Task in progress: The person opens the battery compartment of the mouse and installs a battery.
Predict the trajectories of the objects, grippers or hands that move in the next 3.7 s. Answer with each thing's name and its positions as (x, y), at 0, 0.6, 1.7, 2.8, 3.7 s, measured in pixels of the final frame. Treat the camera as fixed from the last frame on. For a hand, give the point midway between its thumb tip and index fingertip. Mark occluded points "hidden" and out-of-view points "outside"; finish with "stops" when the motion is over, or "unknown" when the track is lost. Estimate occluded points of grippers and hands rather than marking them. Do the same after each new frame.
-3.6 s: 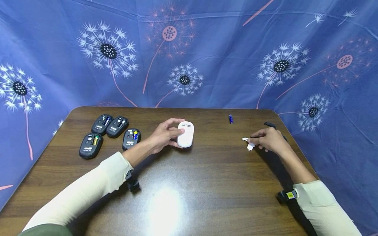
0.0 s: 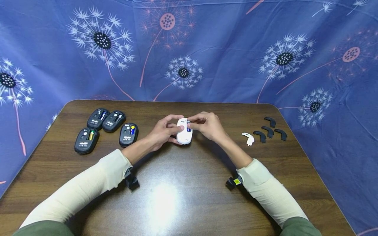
white computer mouse: (184, 131) (183, 128) (176, 128) (160, 120) hidden
blue battery: (188, 125) (187, 124) (180, 123) (163, 116) hidden
left hand: (186, 122) (185, 120) (178, 119) (160, 115) unknown
right hand: (190, 123) (191, 117) (181, 117) (168, 115) unknown

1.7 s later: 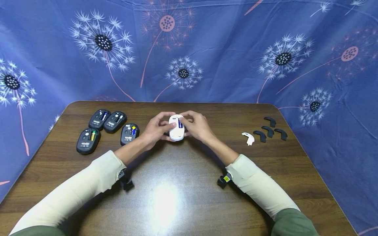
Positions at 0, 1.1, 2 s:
white computer mouse: (177, 128) (161, 121) hidden
blue battery: (180, 123) (164, 116) hidden
left hand: (178, 119) (161, 115) unknown
right hand: (182, 117) (168, 115) unknown

